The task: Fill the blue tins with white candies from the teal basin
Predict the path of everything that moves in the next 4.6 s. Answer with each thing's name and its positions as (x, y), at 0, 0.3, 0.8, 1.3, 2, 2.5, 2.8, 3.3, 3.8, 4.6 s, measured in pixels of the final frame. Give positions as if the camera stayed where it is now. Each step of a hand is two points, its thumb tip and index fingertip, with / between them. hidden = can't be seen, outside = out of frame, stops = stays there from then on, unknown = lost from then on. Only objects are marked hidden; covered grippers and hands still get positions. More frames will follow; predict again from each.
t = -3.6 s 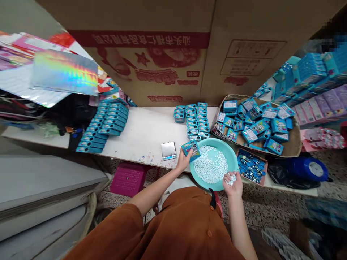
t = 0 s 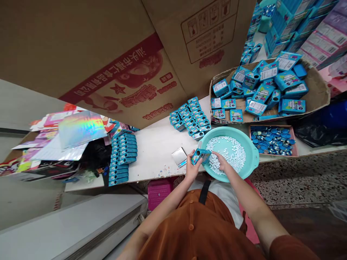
blue candy tin: (201, 156) (205, 161) (219, 165) (221, 163) (223, 158) (225, 158) (225, 157) (226, 155) (227, 154) (229, 155)
handful of white candies: hidden hidden (236, 158) (235, 156) (237, 152) (239, 151) (238, 151) (237, 148) (239, 148) (242, 148)
left hand: (201, 159)/(195, 155) (208, 165)/(204, 157) (220, 170)/(222, 160) (225, 168)/(226, 158) (228, 164)/(226, 153) (229, 162)/(228, 151) (230, 160)/(228, 150) (232, 160)/(228, 149) (232, 158)/(229, 148) (232, 159)/(235, 152)

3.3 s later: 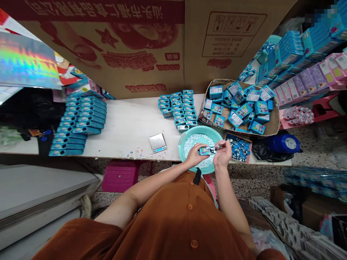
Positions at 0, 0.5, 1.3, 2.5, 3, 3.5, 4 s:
blue candy tin: (207, 151) (208, 150) (209, 152) (207, 148) (204, 147) (189, 144) (182, 146)
left hand: (209, 156)/(209, 147) (210, 154)/(211, 146) (209, 156)/(214, 151) (208, 152)/(210, 143) (207, 151)/(208, 143) (191, 148)/(191, 140) (184, 150)/(184, 143)
right hand: (229, 141)/(222, 145) (229, 142)/(222, 147) (233, 144)/(227, 147) (227, 140)/(218, 148) (223, 142)/(212, 143) (223, 148)/(217, 149) (190, 152)/(194, 151)

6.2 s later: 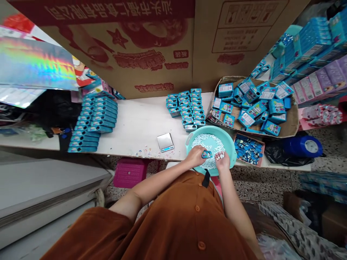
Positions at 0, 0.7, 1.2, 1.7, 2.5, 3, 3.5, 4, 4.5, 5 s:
blue candy tin: (206, 155) (173, 122) (176, 114) stops
blue candy tin: (216, 113) (216, 113) (216, 113) (216, 112) (231, 106) (199, 136) (205, 143) (214, 151) stops
handful of white candies: hidden hidden hidden hidden hidden (211, 149) (224, 151) (231, 150) stops
left hand: (205, 158)/(207, 152) (173, 124)/(173, 118) (183, 116)/(180, 108) (215, 120)/(219, 111) (227, 112)/(228, 105) (201, 139)/(195, 130) (203, 148)/(198, 139) (212, 161)/(210, 148) (208, 157)/(215, 150) (212, 157)/(216, 148)
right hand: (224, 150)/(222, 153) (211, 155)/(210, 155) (213, 154)/(213, 152) (211, 153)/(214, 151) unknown

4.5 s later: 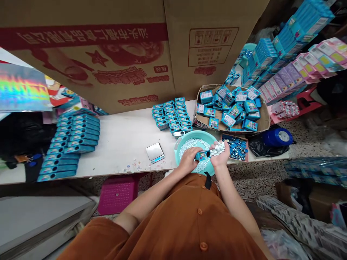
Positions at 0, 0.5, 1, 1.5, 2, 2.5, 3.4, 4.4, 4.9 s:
blue candy tin: (202, 155) (202, 153) (205, 153) (205, 151) (204, 151) (206, 152) (207, 152) (184, 157) (183, 157)
left hand: (198, 159)/(203, 151) (202, 159)/(204, 149) (200, 157)/(207, 148) (204, 156)/(206, 146) (204, 157)/(205, 147) (205, 156)/(206, 146) (208, 157)/(208, 147) (187, 160)/(183, 154) (188, 160)/(183, 154)
right hand: (225, 140)/(221, 145) (224, 139)/(219, 145) (225, 138)/(219, 143) (226, 138)/(218, 144) (224, 137)/(217, 145) (223, 137)/(217, 143) (223, 139)/(214, 144) (187, 147)/(186, 142) (186, 156)/(186, 158)

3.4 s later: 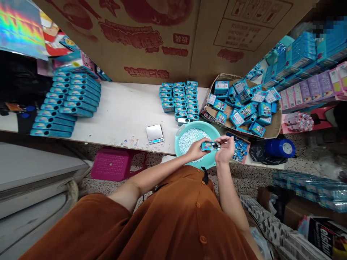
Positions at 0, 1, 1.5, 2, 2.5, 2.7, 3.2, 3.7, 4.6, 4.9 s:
blue candy tin: (209, 146) (184, 143) (183, 144) (192, 146) (197, 147) (198, 146) (202, 149) (203, 146) (201, 145) (200, 146)
handful of white candies: hidden hidden hidden (206, 143) (214, 145) (215, 145) (219, 147) (218, 146) (221, 151) (219, 152)
left hand: (210, 151)/(212, 141) (187, 149)/(183, 142) (187, 149)/(183, 142) (194, 150)/(192, 143) (196, 151)/(200, 144) (201, 151)/(201, 144) (204, 151)/(206, 145) (207, 152)/(207, 144) (204, 150)/(203, 143) (200, 152)/(202, 146)
right hand: (232, 137)/(221, 139) (189, 136)/(188, 131) (186, 145)/(185, 146) (211, 137)/(208, 139) (222, 139)/(217, 142) (224, 138)/(218, 144) (226, 138)/(223, 143) (229, 138)/(222, 143) (230, 144)/(225, 149) (227, 145)/(222, 150)

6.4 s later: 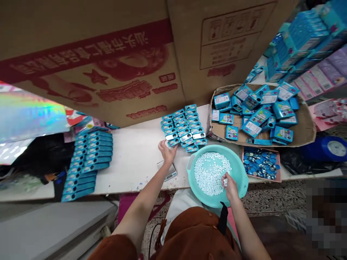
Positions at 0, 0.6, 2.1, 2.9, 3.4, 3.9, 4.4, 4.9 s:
blue candy tin: (222, 100) (223, 101) (183, 185) (190, 182) (204, 183) (217, 187) (220, 185) (226, 185)
handful of white candies: hidden hidden hidden (212, 186) (230, 180) (238, 182) (239, 184) (243, 181)
left hand: (176, 146)/(168, 140) (231, 109)/(227, 97) (188, 195)/(182, 182) (199, 195)/(193, 181) (208, 193)/(205, 181) (208, 195)/(222, 185) (215, 193)/(225, 183) (217, 192)/(230, 181)
right hand: (225, 173)/(224, 177) (225, 173)/(222, 174) (205, 182)/(200, 180) (212, 175)/(208, 180) (235, 169)/(232, 173) (250, 172)/(244, 177) (253, 174)/(246, 179) (254, 170)/(248, 176)

